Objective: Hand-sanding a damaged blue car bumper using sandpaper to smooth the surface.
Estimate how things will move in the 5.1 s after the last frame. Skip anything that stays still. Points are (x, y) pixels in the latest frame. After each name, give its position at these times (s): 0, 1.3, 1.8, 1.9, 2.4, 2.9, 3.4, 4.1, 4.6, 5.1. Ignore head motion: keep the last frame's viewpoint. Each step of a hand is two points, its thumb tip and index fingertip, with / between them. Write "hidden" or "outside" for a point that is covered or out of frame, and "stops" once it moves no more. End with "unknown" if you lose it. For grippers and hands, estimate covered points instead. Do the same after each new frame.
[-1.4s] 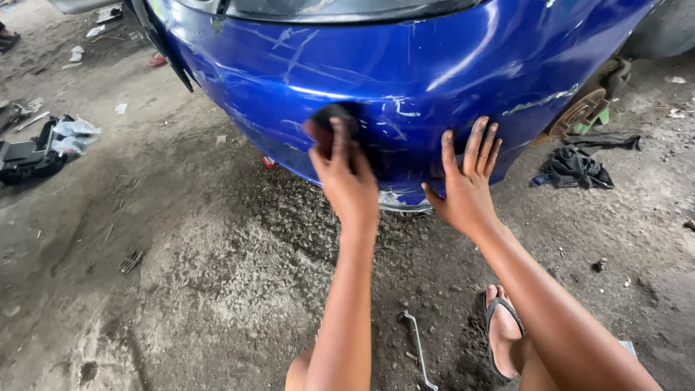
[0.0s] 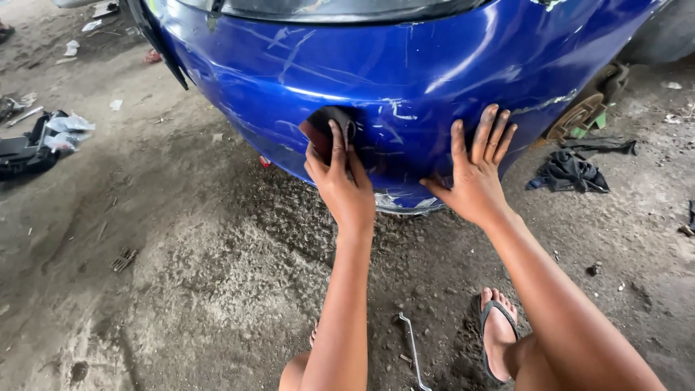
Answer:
folded dark sandpaper sheet: (328, 129) (334, 134) (365, 147) (368, 142) (328, 141) (361, 140) (331, 150) (331, 156) (354, 159) (322, 152)
left hand: (348, 151)/(333, 124) (354, 153)/(344, 131) (380, 171)/(370, 141) (380, 164)/(373, 134) (349, 159)/(334, 131) (375, 162)/(367, 136) (357, 163)/(336, 136) (348, 161)/(354, 159) (370, 165)/(372, 159) (338, 157)/(340, 153)

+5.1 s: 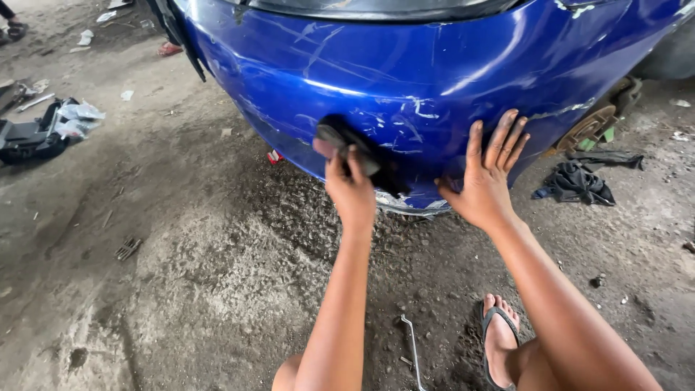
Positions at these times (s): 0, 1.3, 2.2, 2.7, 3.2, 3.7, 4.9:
folded dark sandpaper sheet: (342, 146) (351, 148) (390, 148) (397, 144) (361, 134) (354, 149) (364, 165)
left hand: (357, 152)/(359, 148) (372, 159)/(359, 143) (410, 168)/(398, 135) (413, 167)/(405, 134) (387, 158)/(361, 119) (384, 169)/(358, 132) (397, 188)/(364, 147)

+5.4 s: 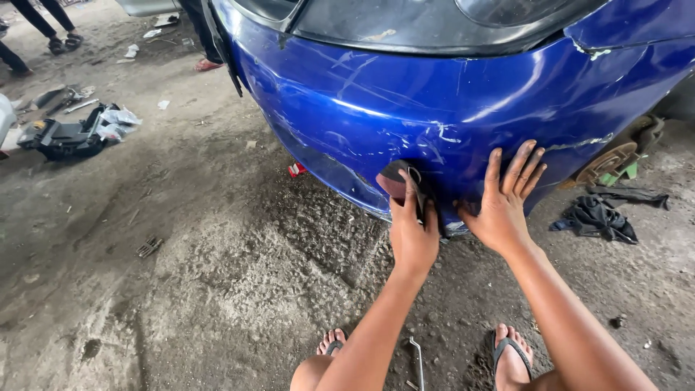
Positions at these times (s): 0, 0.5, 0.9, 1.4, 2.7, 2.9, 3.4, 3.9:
folded dark sandpaper sheet: (399, 182) (394, 180) (395, 170) (375, 159) (394, 166) (409, 160) (399, 141) (441, 171)
left hand: (431, 203)/(402, 164) (426, 200)/(396, 161) (425, 193)/(399, 150) (401, 178)/(375, 146) (422, 197)/(399, 154) (433, 189)/(416, 147) (420, 174)/(405, 129) (449, 200)/(447, 161)

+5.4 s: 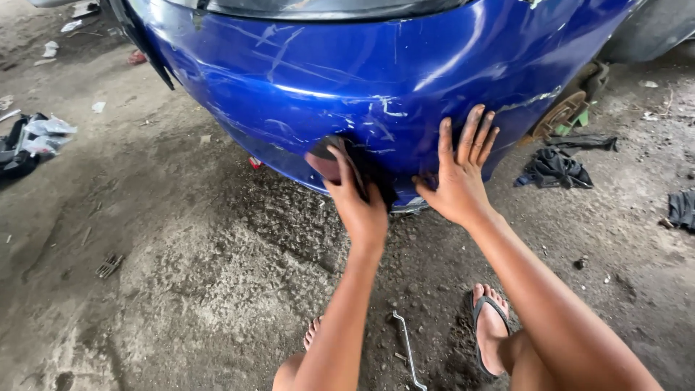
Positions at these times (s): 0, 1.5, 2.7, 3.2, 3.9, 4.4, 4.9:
folded dark sandpaper sheet: (332, 161) (352, 172) (378, 189) (335, 177) (368, 175) (336, 160) (393, 160)
left hand: (369, 178)/(330, 142) (383, 186)/(348, 161) (406, 196)/(384, 178) (363, 183)/(345, 171) (402, 185)/(362, 157) (370, 181)/(334, 144) (406, 192)/(396, 148)
right hand: (415, 175)/(443, 117) (410, 171)/(443, 118) (410, 170)/(442, 116) (411, 171)/(442, 117) (410, 172)/(454, 117) (409, 171)/(477, 115) (413, 172)/(476, 117)

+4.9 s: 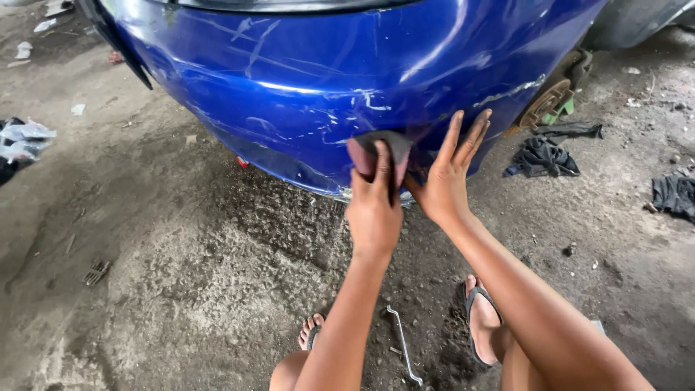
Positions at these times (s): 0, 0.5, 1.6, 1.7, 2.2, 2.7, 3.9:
folded dark sandpaper sheet: (379, 156) (357, 129) (346, 151) (312, 137) (319, 138) (378, 160) (425, 152)
left hand: (393, 188)/(381, 144) (382, 169)/(353, 116) (380, 182)/(344, 136) (350, 169)/(305, 124) (356, 171)/(318, 126) (388, 188)/(379, 147) (429, 187)/(430, 140)
right hand: (400, 168)/(462, 110) (394, 166)/(463, 111) (396, 172)/(460, 113) (394, 169)/(462, 110) (395, 171)/(461, 111) (402, 170)/(462, 111) (454, 167)/(466, 144)

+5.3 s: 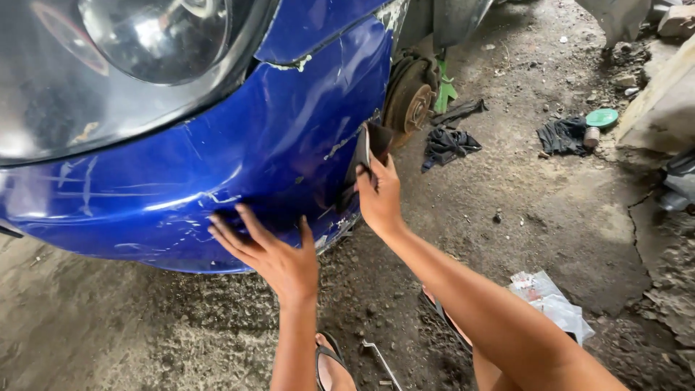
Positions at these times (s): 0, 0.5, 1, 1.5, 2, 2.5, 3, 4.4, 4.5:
folded dark sandpaper sheet: (369, 150) (381, 123) (374, 140) (362, 153) (372, 133) (376, 126) (350, 158) (359, 147) (350, 164)
left hand: (299, 219)/(240, 203) (304, 215)/(242, 203) (310, 222)/(256, 203) (310, 223)/(256, 202) (309, 222)/(256, 204) (305, 216)/(241, 209) (307, 214)/(210, 217) stops
right hand: (363, 169)/(358, 150) (376, 138)/(373, 123) (363, 161)/(361, 138) (350, 172)/(342, 164) (362, 153)/(354, 147) (368, 147)/(360, 138) (338, 180)/(329, 164) (357, 158)/(351, 147) (342, 183)/(336, 171)

